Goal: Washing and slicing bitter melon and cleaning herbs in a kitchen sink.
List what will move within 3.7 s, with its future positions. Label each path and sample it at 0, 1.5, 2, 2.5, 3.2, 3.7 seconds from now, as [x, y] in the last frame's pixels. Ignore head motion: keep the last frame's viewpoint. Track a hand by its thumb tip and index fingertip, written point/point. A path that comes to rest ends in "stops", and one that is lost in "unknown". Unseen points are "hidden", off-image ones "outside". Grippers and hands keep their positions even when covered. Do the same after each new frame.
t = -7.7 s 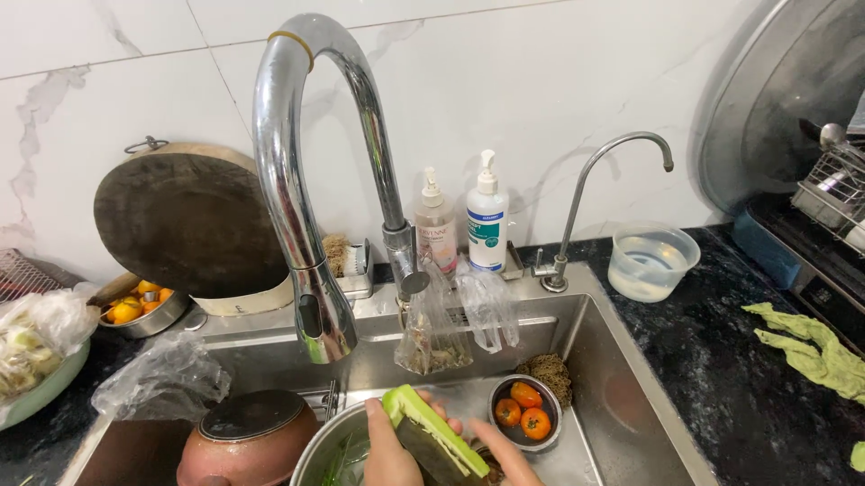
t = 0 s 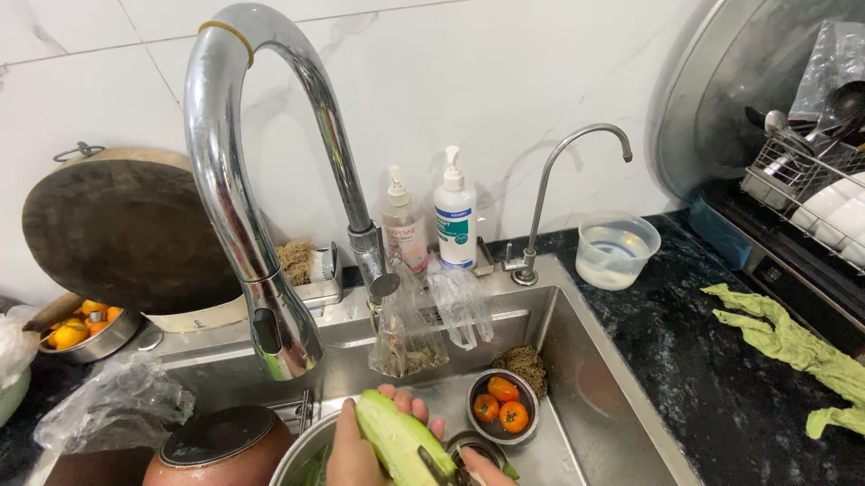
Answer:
pale green bitter melon piece: [403, 439] [416, 438] [426, 444] [427, 442] [390, 465] outside
dark-bladed kitchen knife: hidden hidden [437, 456] [434, 464] [492, 466] [530, 467]
left hand: [346, 398]/[385, 390] [364, 400]/[413, 390] [381, 412]/[431, 407] [379, 415]/[430, 413] [384, 444]/[410, 439] [297, 483]/[323, 468]

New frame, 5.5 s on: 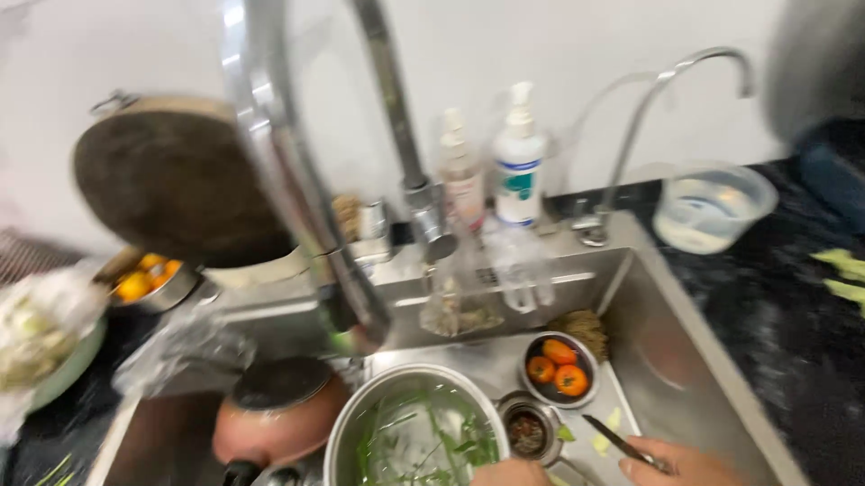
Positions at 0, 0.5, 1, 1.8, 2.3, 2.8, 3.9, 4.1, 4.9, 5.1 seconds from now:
pale green bitter melon piece: hidden hidden [451, 471] outside outside outside outside outside outside outside
dark-bladed kitchen knife: [624, 446] hidden hidden hidden outside outside outside outside outside outside
right hand: [630, 467]/[629, 443] [455, 460]/[460, 429] [507, 464]/[485, 440] outside outside outside outside outside outside outside

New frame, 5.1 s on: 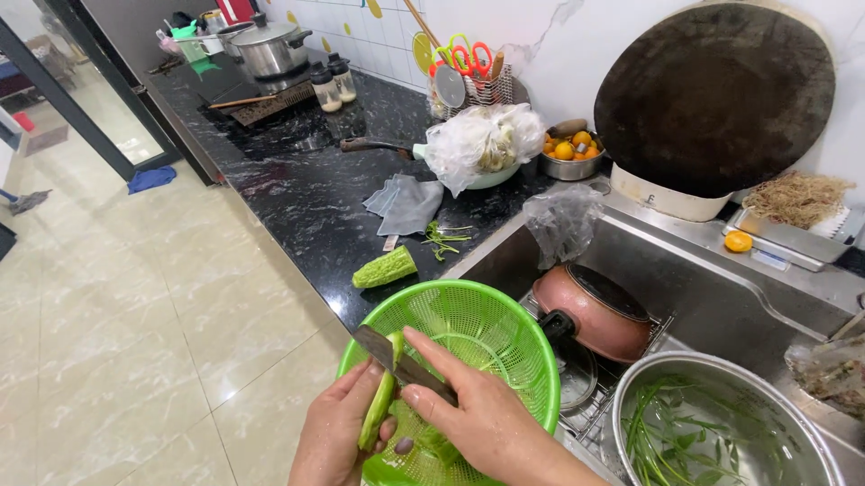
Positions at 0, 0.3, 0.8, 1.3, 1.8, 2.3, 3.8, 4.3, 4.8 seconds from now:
pale green bitter melon piece: [381, 394] [384, 404] [370, 364] [387, 379] [378, 367] [386, 361] [383, 364] [387, 342] [402, 335]
dark-bladed kitchen knife: [406, 364] [401, 327] [393, 366] [400, 358] [406, 354] [406, 368] [386, 371] [389, 363] [392, 355]
left hand: [375, 369]/[389, 363] [382, 376]/[399, 368] [363, 347]/[379, 349] [381, 356]/[397, 360] [369, 346]/[383, 343] [372, 337]/[395, 361] [361, 350]/[387, 360] [371, 332]/[389, 325] [381, 331]/[394, 328]
right hand: [417, 401]/[405, 337] [421, 357]/[409, 325] [406, 391]/[414, 336] [415, 386]/[404, 340] [421, 374]/[437, 320] [427, 397]/[424, 348] [406, 402]/[402, 351] [425, 346]/[418, 348] [413, 388]/[408, 351]

